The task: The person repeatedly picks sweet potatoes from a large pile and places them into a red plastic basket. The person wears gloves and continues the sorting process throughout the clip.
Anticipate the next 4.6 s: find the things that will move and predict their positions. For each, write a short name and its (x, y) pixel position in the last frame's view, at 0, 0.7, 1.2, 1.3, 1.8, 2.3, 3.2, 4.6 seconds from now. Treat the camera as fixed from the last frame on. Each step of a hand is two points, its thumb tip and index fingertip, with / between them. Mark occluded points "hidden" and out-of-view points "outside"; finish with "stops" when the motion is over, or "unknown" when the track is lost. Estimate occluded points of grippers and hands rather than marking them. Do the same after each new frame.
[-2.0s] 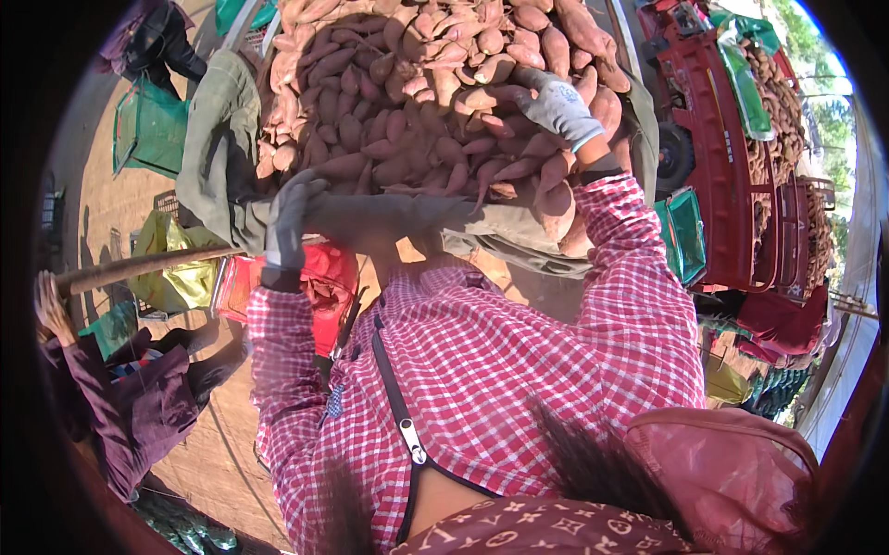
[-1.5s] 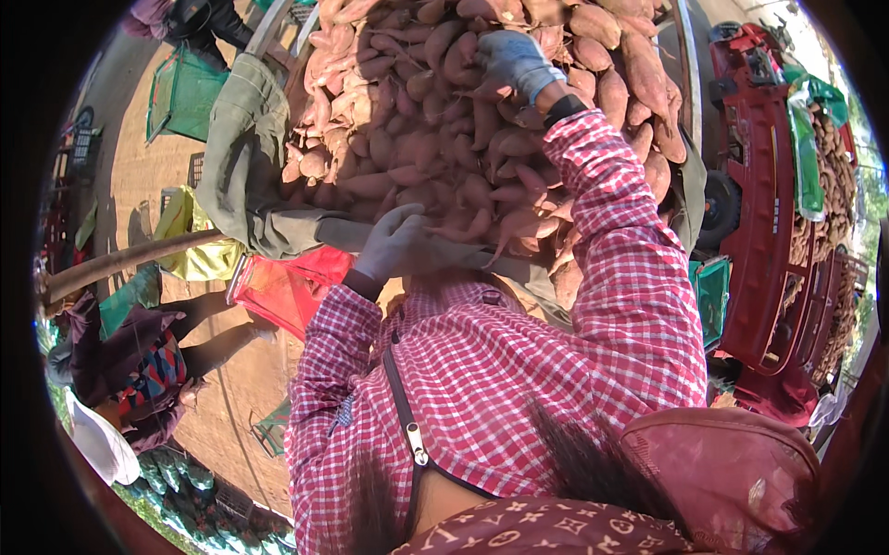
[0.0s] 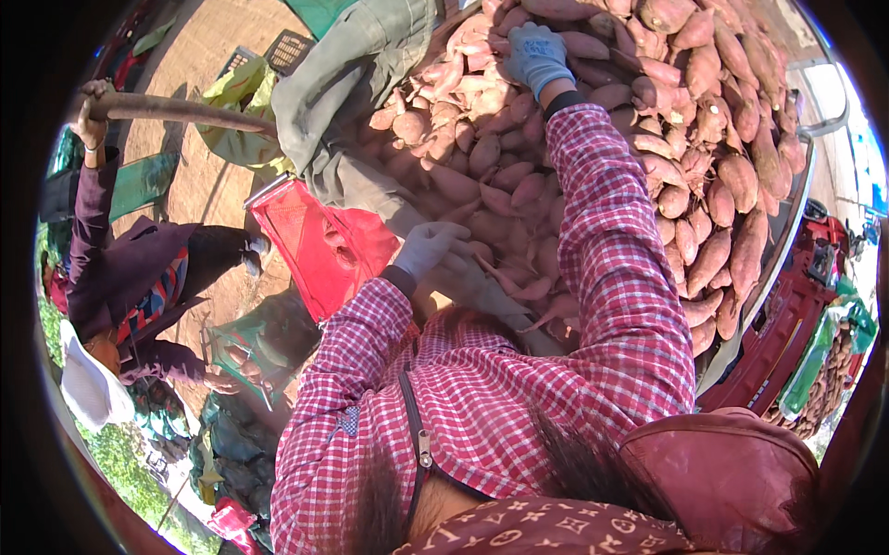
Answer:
slender pointed sweet potato: hidden (486, 52) (519, 89) (498, 109) (308, 257) (278, 301) (238, 230) (212, 134)
left hand: (453, 228)/(464, 232) (453, 226)/(464, 235) (459, 210)/(469, 218) (440, 197)/(457, 186) (280, 228)/(297, 210) (250, 298)/(261, 276) (220, 226)/(232, 218) (212, 127)/(219, 131)
right hand: (505, 54)/(515, 39) (486, 61)/(497, 40) (497, 119)/(492, 103) (476, 146)/(470, 125) (313, 265)/(290, 234) (315, 93)/(329, 51) (146, 56)/(134, 36) (179, 61)/(201, 37)

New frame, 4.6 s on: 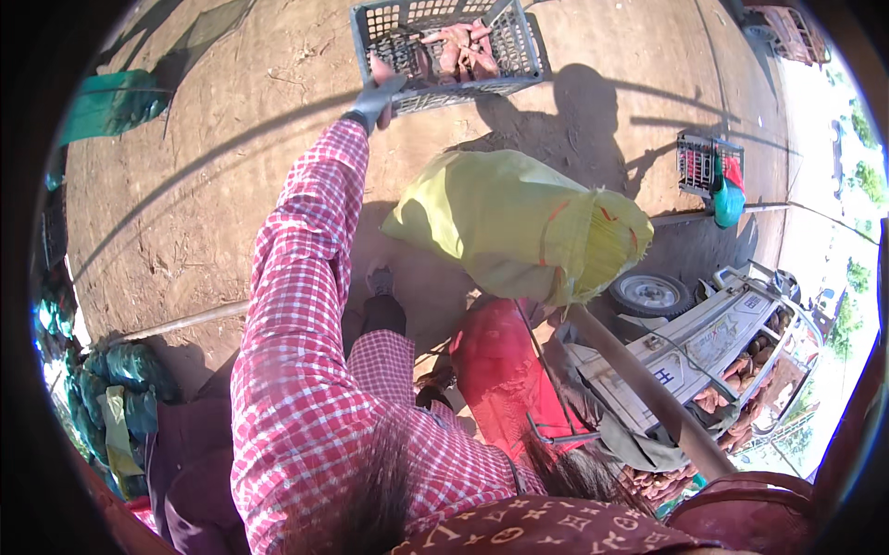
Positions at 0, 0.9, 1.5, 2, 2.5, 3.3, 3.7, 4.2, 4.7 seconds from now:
black plastic crate: (447, 50) (339, 179) (301, 270) (303, 276) (332, 293) stops
left hand: (400, 78)/(390, 83) (310, 231)/(309, 223) (312, 351)/(300, 337) (354, 274)/(346, 255) (420, 312)/(409, 290) (525, 423)/(529, 403) (552, 440)/(558, 422) (582, 464)/(589, 450) (628, 477)/(636, 460)
right hand: (744, 443)/(754, 422) (717, 379)/(727, 362) (712, 417)/(727, 393) (719, 416)/(735, 394) (724, 438)/(747, 413) (588, 477)/(597, 466) (614, 491)/(628, 496) (648, 492)/(649, 487) (657, 484)/(661, 473)

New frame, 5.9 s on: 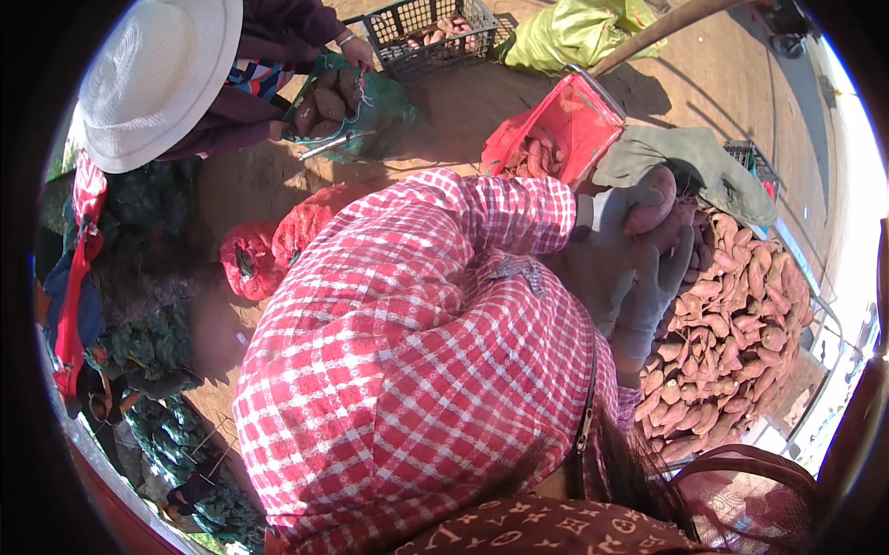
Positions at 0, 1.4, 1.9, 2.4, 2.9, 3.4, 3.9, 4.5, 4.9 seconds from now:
plump oval sweet potato: (650, 198) (657, 255) (643, 217) hidden hidden hidden hidden hidden hidden
tapered purple sweet potato: (672, 229) (661, 290) (670, 274) hidden hidden hidden hidden hidden hidden
thick reddish sweet potato: hidden hidden hidden hidden hidden hidden (727, 416) (749, 407) (727, 464)
left hand: (655, 203)/(666, 221) (668, 232)/(666, 262) (650, 192)/(653, 220) (553, 129)/(544, 122) (685, 257)/(689, 257) (675, 371)/(686, 364) (741, 394)/(762, 387) (762, 361)/(773, 349) (769, 356)/(775, 343)
right hand: (663, 256)/(691, 237) (663, 306)/(674, 292) (668, 295)/(685, 275) (648, 360)/(654, 348) (614, 431)/(621, 435) (670, 417)/(680, 416) (718, 417)/(727, 428) (741, 406)/(753, 427) (725, 446)/(734, 455)

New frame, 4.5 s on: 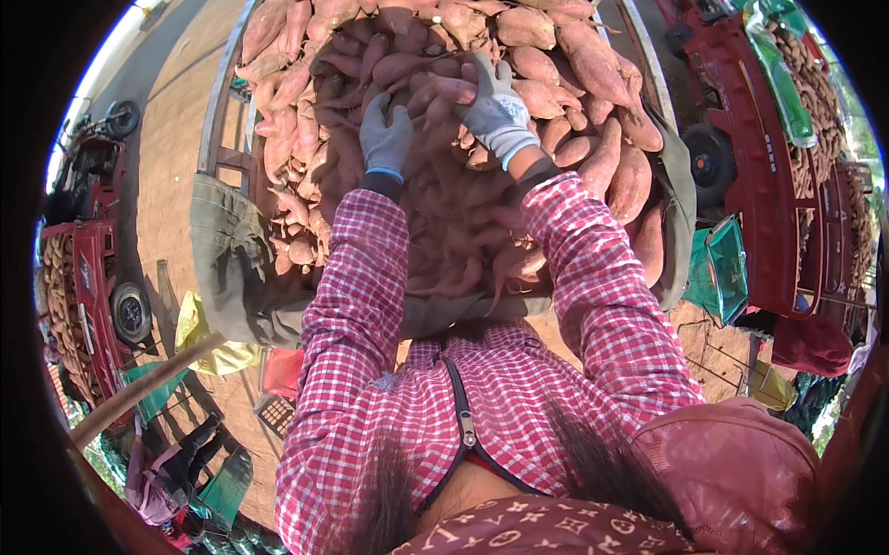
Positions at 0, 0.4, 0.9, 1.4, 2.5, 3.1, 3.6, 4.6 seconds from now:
thick reddish sweet potato: (453, 89) (528, 67) (398, 231) hidden hidden hidden hidden hidden
left hand: (402, 107)/(389, 96) (389, 111)/(380, 102) (355, 272)/(372, 246) (325, 386)/(337, 381) (312, 344)/(294, 327) (313, 279)/(302, 263) (326, 253)/(321, 223) (300, 297)/(291, 284)
right hand: (458, 100)/(472, 62) (505, 94)/(514, 62) (399, 277)/(380, 219) (343, 329)/(333, 312) (323, 345)/(319, 316) (366, 172)/(353, 152) (366, 197)/(346, 175) (343, 262)/(331, 261)

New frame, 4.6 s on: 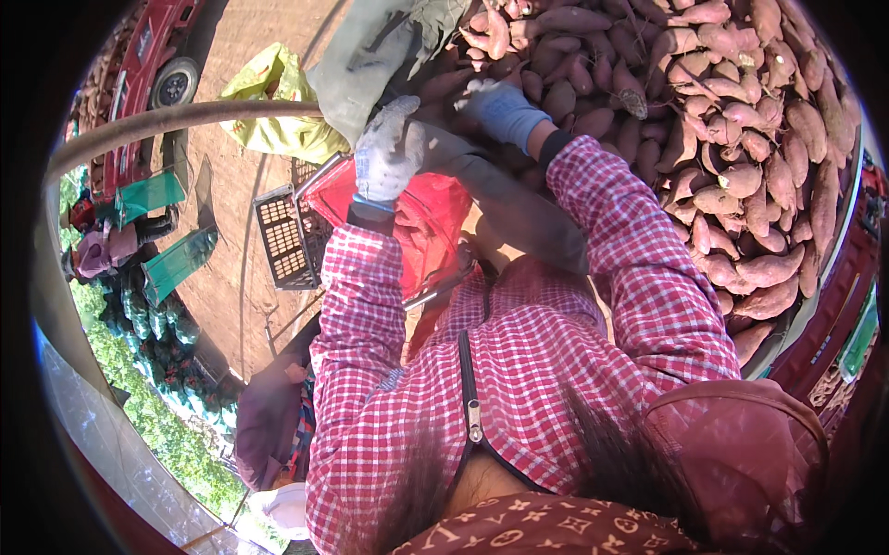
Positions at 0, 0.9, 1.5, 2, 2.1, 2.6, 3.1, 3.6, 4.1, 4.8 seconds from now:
tapered pink sweet potato: hidden hidden (519, 57) (486, 90) (492, 102) (395, 173) (360, 224) hidden hidden hidden
left hand: (414, 128)/(413, 105) (356, 235)/(369, 222) (438, 203)/(437, 181) (467, 84)/(504, 76) (456, 81)/(503, 77) (362, 168)/(398, 145) (327, 223)/(356, 194) (369, 232)/(376, 225) (376, 217)/(389, 211) (371, 200)/(383, 195)
right hand: (480, 112)/(467, 101) (454, 90)/(443, 66) (531, 68)/(517, 49) (510, 112)/(508, 71) (526, 104)/(517, 72) (547, 128)/(555, 98) (506, 101)/(507, 73) (506, 39)/(507, 30) (480, 145)/(471, 135) (516, 193)/(512, 176)

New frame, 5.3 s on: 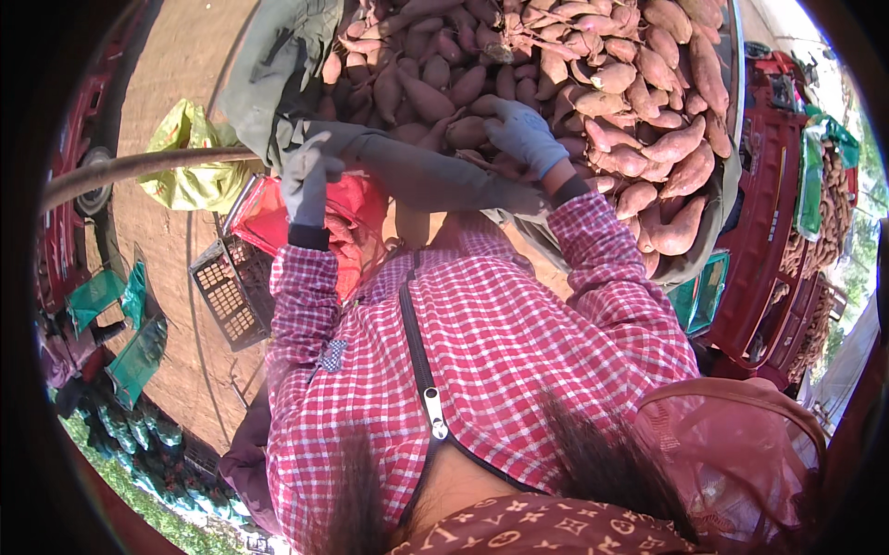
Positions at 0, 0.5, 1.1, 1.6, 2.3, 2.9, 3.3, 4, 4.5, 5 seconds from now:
smooth oblong sweet potato: (426, 99) (426, 99) (404, 95) (393, 123) (395, 123) (392, 123) (330, 212) hidden hidden hidden
large oval sweet potato: hidden hidden hidden hidden outside (396, 21) (354, 139) hidden hidden hidden
left hand: (315, 152)/(326, 139) (386, 148)/(381, 129) (395, 141)/(369, 94) (386, 151)/(368, 116) (387, 152)/(372, 117) (389, 142)/(370, 111) (352, 211)/(322, 179) (329, 142)/(324, 116) (320, 90)/(321, 86) (330, 87)/(323, 83)
right hand: (487, 122)/(488, 108) (453, 102)/(456, 85) (417, 111)/(421, 85) (417, 17)/(418, 6) outside (398, 23)/(391, 15) (365, 147)/(342, 123) (408, 71)/(405, 49) (387, 24)/(391, 9) (394, 119)/(400, 103)

